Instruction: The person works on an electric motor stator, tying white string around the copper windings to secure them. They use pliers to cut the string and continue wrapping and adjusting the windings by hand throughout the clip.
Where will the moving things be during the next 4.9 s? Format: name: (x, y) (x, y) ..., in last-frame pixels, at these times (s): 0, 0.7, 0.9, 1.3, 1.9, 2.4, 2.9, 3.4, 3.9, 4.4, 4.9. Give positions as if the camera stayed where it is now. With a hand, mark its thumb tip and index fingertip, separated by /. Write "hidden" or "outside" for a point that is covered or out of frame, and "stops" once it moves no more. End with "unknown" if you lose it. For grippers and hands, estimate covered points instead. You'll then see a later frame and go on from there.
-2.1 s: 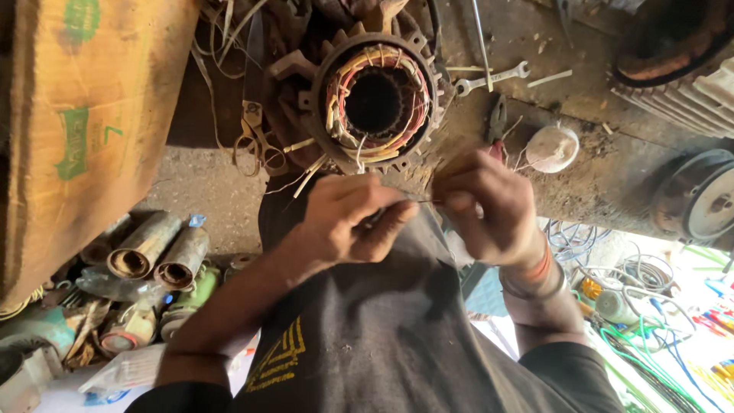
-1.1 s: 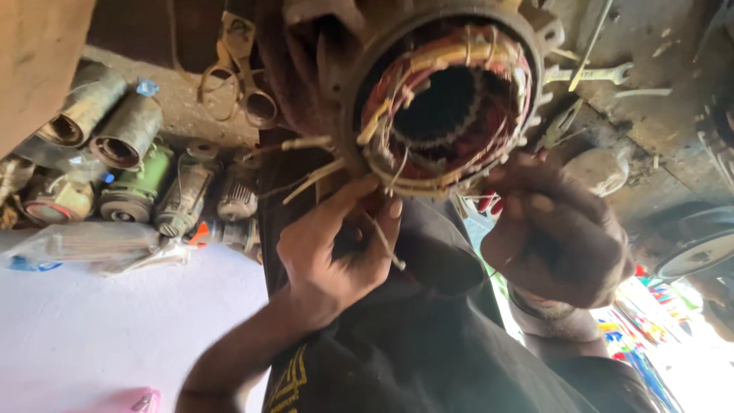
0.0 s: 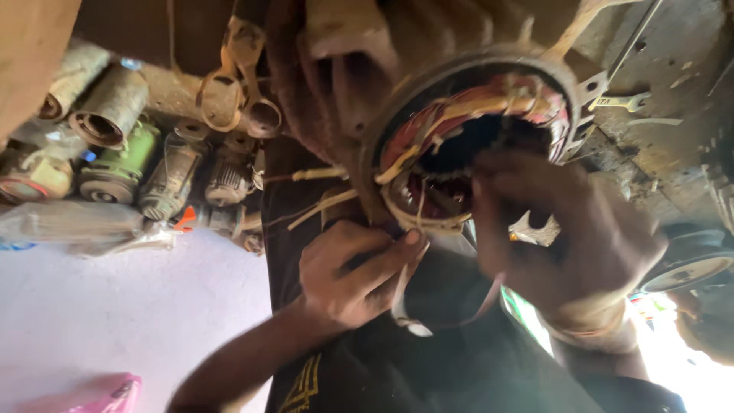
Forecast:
white string: (407, 266) (409, 219) (403, 226) (398, 222) (416, 195) (423, 194) (414, 182) (431, 177) (442, 167) (429, 173) (424, 181)
thin copper wire: (493, 293) (437, 251) (483, 210) (486, 215) (461, 270) (454, 267) (516, 236) (519, 249) (552, 226) (527, 210) (499, 209)
left hand: (421, 241)/(417, 243) (410, 248)/(400, 239) (403, 236)/(382, 224) (405, 231)/(386, 201) (412, 214)/(403, 205) (409, 223)/(413, 204) (424, 233)/(408, 188) (427, 244)/(420, 183) (434, 224)/(429, 169) (436, 238)/(442, 193) (432, 243)/(429, 210)
right hand: (485, 176)/(511, 172) (455, 157)/(457, 155) (460, 160)/(455, 153) (470, 161)/(465, 157) (449, 160)/(455, 144) (446, 141)/(453, 130) (435, 139)/(455, 124) (458, 127)/(471, 110) (472, 125)/(484, 109) (478, 109)/(522, 85) (468, 117)/(468, 109)

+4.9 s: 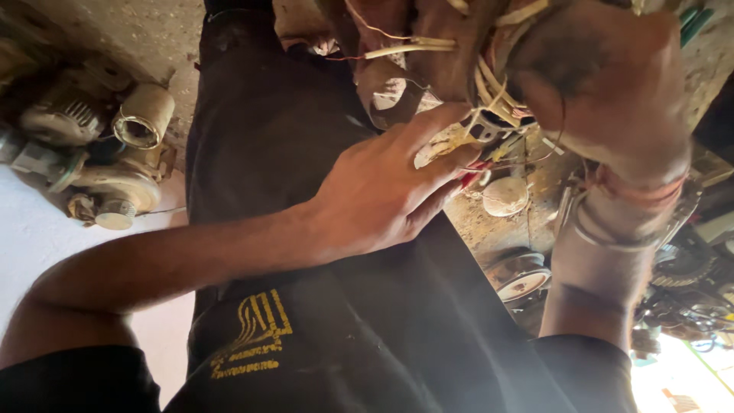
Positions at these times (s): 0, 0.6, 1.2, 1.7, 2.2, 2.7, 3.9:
white string: (473, 124) (458, 160) (504, 98) (463, 98) (447, 86) (457, 86) (460, 118)
thin copper wire: (533, 161) (519, 163) (583, 94) (549, 117) (520, 136) (518, 122) (525, 174)
left hand: (462, 190)/(476, 151) (443, 168)/(456, 135) (468, 110)/(481, 67) (457, 125)/(453, 101) (464, 101)/(458, 66) (472, 95)/(465, 63) (465, 135)/(446, 103)
right hand: (524, 70)/(530, 61) (515, 68)/(530, 56) (515, 71)/(524, 67) (517, 76)/(535, 59) (530, 67)/(546, 48) (530, 58)/(548, 25) (504, 75)/(545, 50)

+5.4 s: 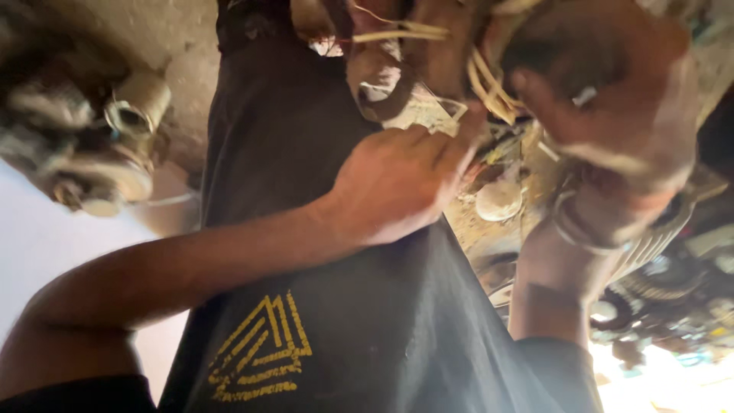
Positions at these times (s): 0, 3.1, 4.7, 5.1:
green-handled long-nose pliers: hidden (460, 282) (464, 243) (475, 250)
white string: (483, 103) (546, 216) stops
right hand: (509, 75)/(532, 27) (434, 322)/(471, 260) (444, 319)/(448, 285) (459, 331)/(465, 298)

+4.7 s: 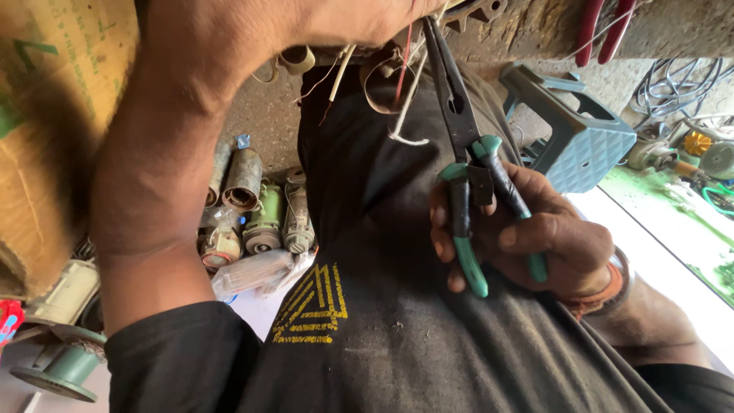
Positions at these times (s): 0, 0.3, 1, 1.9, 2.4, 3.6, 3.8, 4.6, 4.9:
green-handled long-nose pliers: (470, 155) (474, 155) (504, 219) (597, 156) outside outside stops
white string: (411, 92) (411, 92) (390, 25) outside hidden outside outside outside outside
right hand: (521, 245)/(484, 207) (532, 250)/(495, 211) (561, 308)/(487, 258) (619, 235)/(589, 179) (485, 42)/(527, 26) (445, 26)/outside (425, 27)/outside (447, 48)/outside (423, 88)/(445, 36)

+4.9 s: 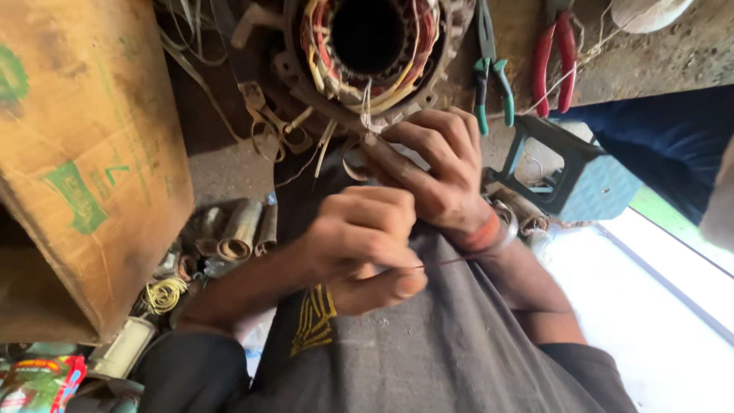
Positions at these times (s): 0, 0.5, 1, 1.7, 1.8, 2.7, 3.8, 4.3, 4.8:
white string: (367, 112) (374, 102) (375, 107) (368, 93) (365, 87) (381, 92) (374, 87) stops
thin copper wire: (442, 263) (427, 195) (385, 138) (382, 136) (384, 134) hidden hidden hidden hidden
left hand: (420, 277)/(414, 265) (356, 104)/(352, 83) (363, 92)/(358, 90) (341, 78)/(355, 69) (344, 93)/(350, 88) (377, 112)/(361, 88) (367, 106)/(357, 94) (367, 104)/(343, 81) (364, 105)/(350, 86)
right hand: (375, 164)/(377, 131) (402, 147)/(403, 143) (388, 148)/(399, 136) (389, 149)/(396, 145) (401, 145)/(404, 139) (397, 152)/(405, 138) (385, 150)/(396, 130) (386, 153)/(395, 135) (390, 155)/(403, 136)

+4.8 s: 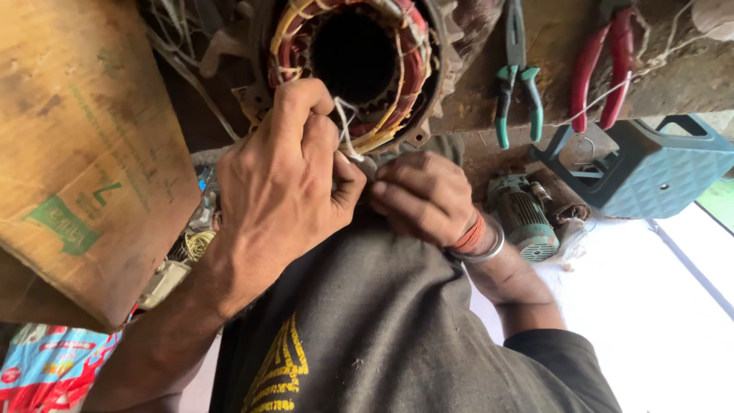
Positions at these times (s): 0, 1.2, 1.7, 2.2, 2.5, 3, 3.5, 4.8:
white string: (346, 132) (346, 144) (355, 156) (343, 155) (344, 139) (363, 152) (356, 140) (365, 150)
thin copper wire: hidden (231, 264) (221, 224) (233, 274) (264, 279) (245, 264) (266, 288) (291, 298)
left hand: (340, 149)/(323, 133) (327, 161)/(323, 137) (299, 184)/(333, 171) (294, 196)/(315, 202) (305, 206)/(311, 211) (338, 191)/(318, 179) (336, 209)/(319, 202) (345, 171)/(351, 155)
right hand: (371, 196)/(381, 184) (384, 166)/(399, 163) (361, 192)/(377, 173) (369, 185)/(379, 182) (340, 158)/(358, 168) (386, 160)/(394, 163) (363, 166)/(367, 159) (373, 170)/(368, 167)

